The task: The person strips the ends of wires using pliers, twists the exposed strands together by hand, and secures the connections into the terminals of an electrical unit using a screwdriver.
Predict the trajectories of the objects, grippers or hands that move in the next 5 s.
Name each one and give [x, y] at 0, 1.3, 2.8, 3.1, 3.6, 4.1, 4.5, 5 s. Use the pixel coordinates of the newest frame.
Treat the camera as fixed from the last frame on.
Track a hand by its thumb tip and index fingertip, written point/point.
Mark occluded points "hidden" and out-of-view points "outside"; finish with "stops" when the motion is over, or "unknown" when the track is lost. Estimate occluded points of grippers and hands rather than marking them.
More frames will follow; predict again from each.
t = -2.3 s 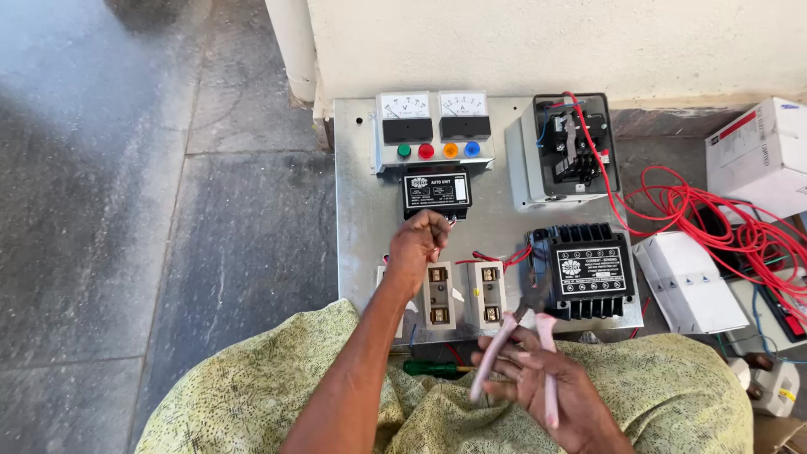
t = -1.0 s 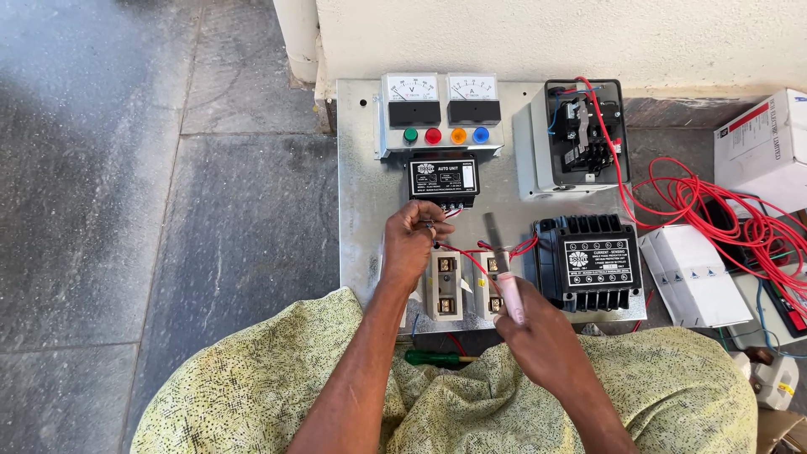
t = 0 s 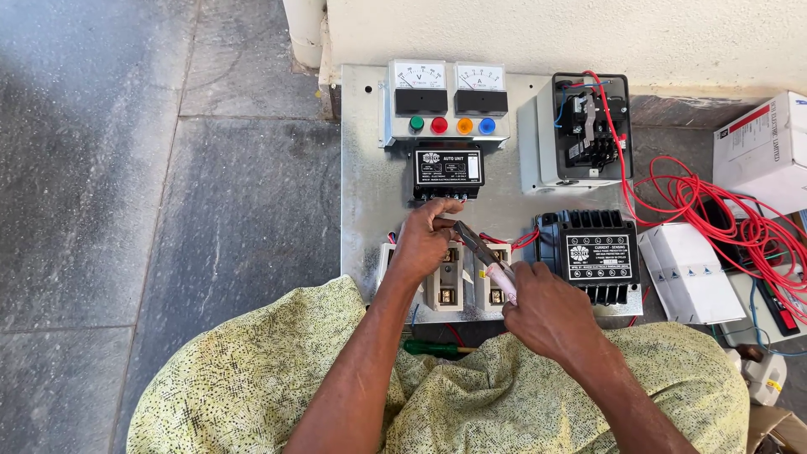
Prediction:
pliers with pink handles: [494, 269] [506, 281] [473, 275] [477, 282] [471, 281] [473, 285] [482, 287] [500, 294]
bunch of thin wires with stripped ends: [444, 221] [455, 230] [451, 230] [458, 233] [457, 229] [461, 229] [456, 225] [453, 227]
left hand: [448, 236]/[462, 205] [444, 234]/[455, 226] [446, 239]/[449, 230] [458, 246]/[458, 231] [473, 252]/[459, 238] [476, 254]/[452, 246] [464, 243]/[450, 227] [441, 230]/[454, 231]
right hand: [516, 308]/[525, 283] [500, 309]/[501, 300] [472, 309]/[483, 273] [458, 294]/[464, 277] [453, 280]/[466, 260] [461, 279]/[461, 269] [470, 277]/[472, 271] [493, 278]/[482, 269]

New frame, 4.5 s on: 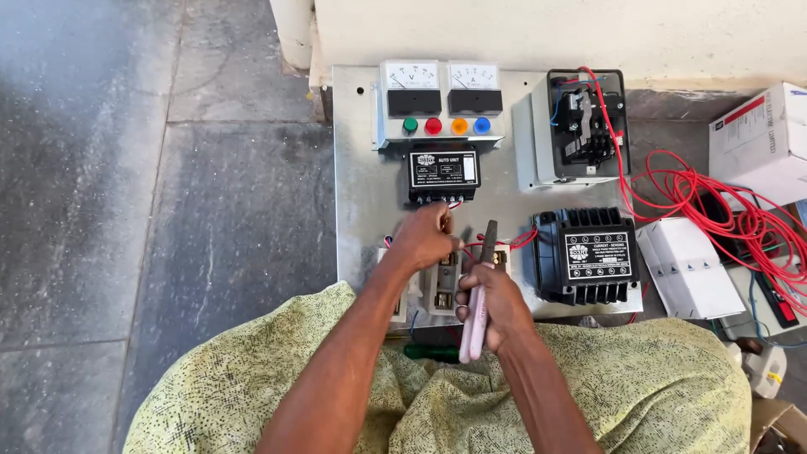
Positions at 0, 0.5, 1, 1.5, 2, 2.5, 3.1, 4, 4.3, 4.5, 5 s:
pliers with pink handles: [479, 290] [498, 298] [473, 298] [472, 297] [476, 292] [475, 283] [472, 281] [465, 284] [469, 287] [476, 286] [468, 282]
left hand: [460, 246]/[445, 230] [436, 233]/[450, 234] [445, 231]/[452, 227] [446, 231]/[450, 227] [448, 226]/[456, 224] [453, 230]/[456, 228] [472, 247]/[455, 243] [471, 247]/[441, 244] [472, 246]/[448, 247] [464, 238]/[463, 240] [456, 230]/[455, 240]
right hand: [466, 280]/[468, 274] [491, 282]/[479, 272] [458, 307]/[463, 283] [460, 305]/[469, 300] [459, 304]/[460, 287] [460, 291]/[461, 278] [454, 275]/[457, 267] [450, 273]/[452, 280] [454, 275]/[456, 275] [460, 274]/[461, 270] [458, 273]/[452, 279]

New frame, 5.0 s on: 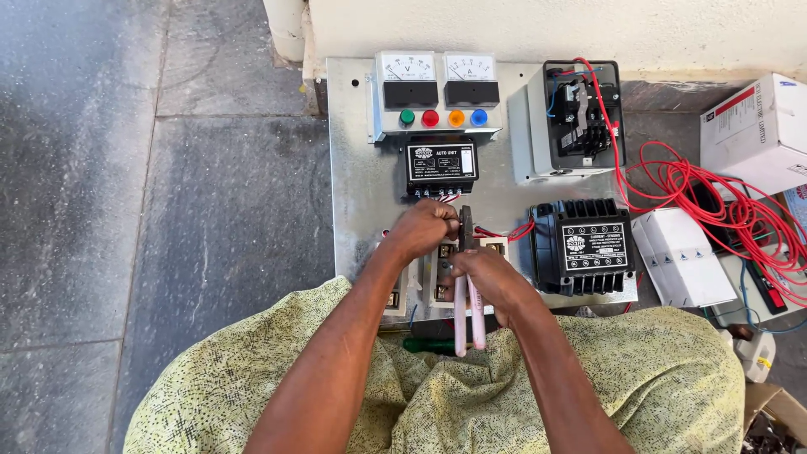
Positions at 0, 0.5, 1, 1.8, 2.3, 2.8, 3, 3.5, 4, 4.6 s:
pliers with pink handles: [468, 277] [469, 279] [473, 281] [543, 229] [517, 189] [500, 198] stops
bunch of thin wires with stripped ends: [455, 223] [455, 222] [455, 220] [441, 217] [436, 217] [439, 214] [439, 213] [437, 212] [439, 215] [443, 218]
left hand: [454, 226]/[453, 236] [472, 236]/[449, 239] [467, 224]/[448, 235] [431, 226]/[443, 221] [430, 222]/[439, 220] [434, 220]/[440, 218] [429, 219]/[438, 213] [433, 217]/[436, 208] [434, 216]/[437, 210] [438, 219]/[442, 213]
right hand: [458, 268]/[452, 275] [451, 272]/[457, 264] [461, 264]/[464, 268] [521, 226]/[529, 223] [500, 191]/[523, 169] [487, 203]/[513, 185] [486, 205]/[512, 186] [469, 215]/[471, 208] [442, 229]/[442, 224] [452, 229]/[447, 223]

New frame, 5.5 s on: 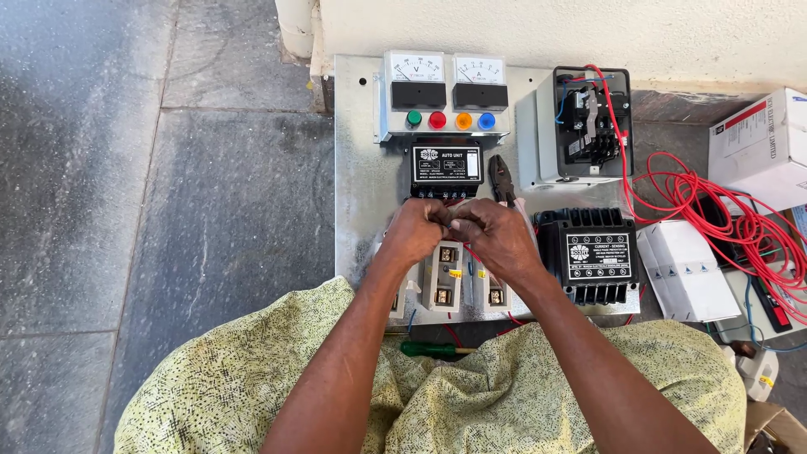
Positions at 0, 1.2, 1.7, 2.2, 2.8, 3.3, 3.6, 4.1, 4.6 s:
right hand: [456, 226]/[452, 216] [456, 228]/[462, 223] [466, 227]/[464, 219] [462, 234]/[460, 222] [489, 214]/[485, 222] [482, 264]/[473, 234] [481, 232]/[476, 225] [460, 237]/[457, 229] [462, 232]/[460, 227]

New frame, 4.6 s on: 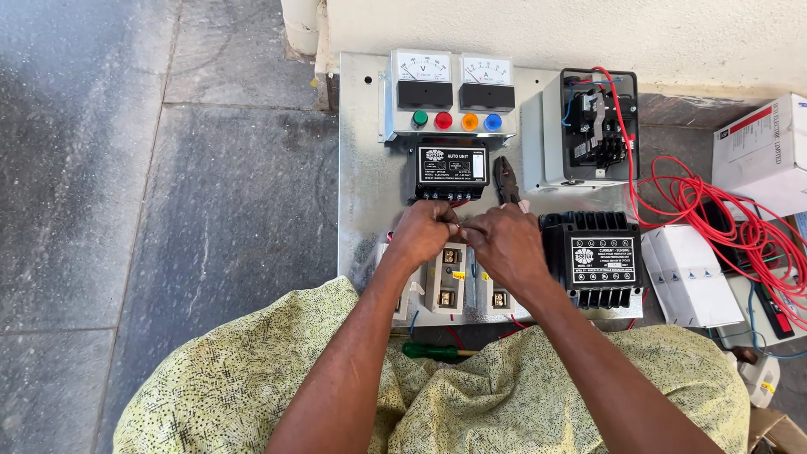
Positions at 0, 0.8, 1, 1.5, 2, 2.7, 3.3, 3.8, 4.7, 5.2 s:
right hand: [468, 235]/[466, 229] [470, 235]/[469, 227] [476, 237]/[472, 228] [477, 235]/[470, 223] [480, 228]/[478, 224] [471, 220]/[476, 236] [472, 221]/[475, 231] [470, 221]/[469, 221] [467, 218]/[465, 214] [463, 239]/[470, 232]

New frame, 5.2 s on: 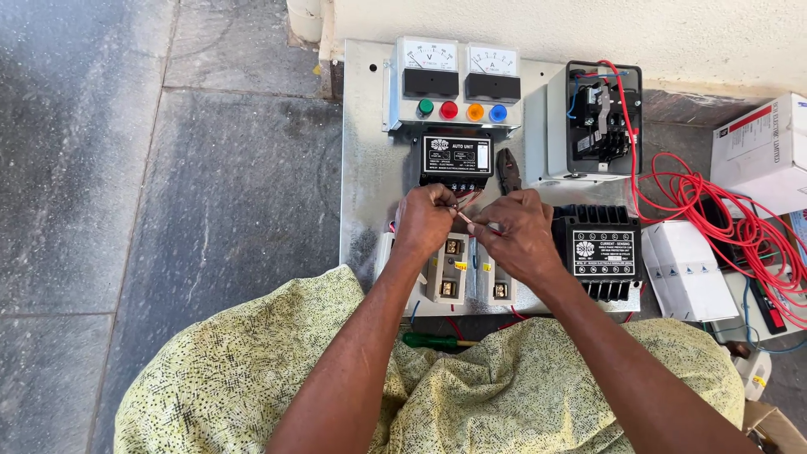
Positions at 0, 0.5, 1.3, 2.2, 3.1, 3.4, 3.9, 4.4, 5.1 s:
left hand: [454, 208]/[455, 204] [458, 217]/[460, 209] [456, 213]/[457, 209] [459, 219]/[464, 213] stops
right hand: [469, 231]/[475, 225] [475, 204]/[475, 200] [478, 223]/[483, 217] [465, 215]/[467, 207] [470, 207]/[469, 205] [474, 206]/[472, 205] [467, 216]/[473, 214] [468, 227]/[470, 217] [479, 218]/[483, 219]

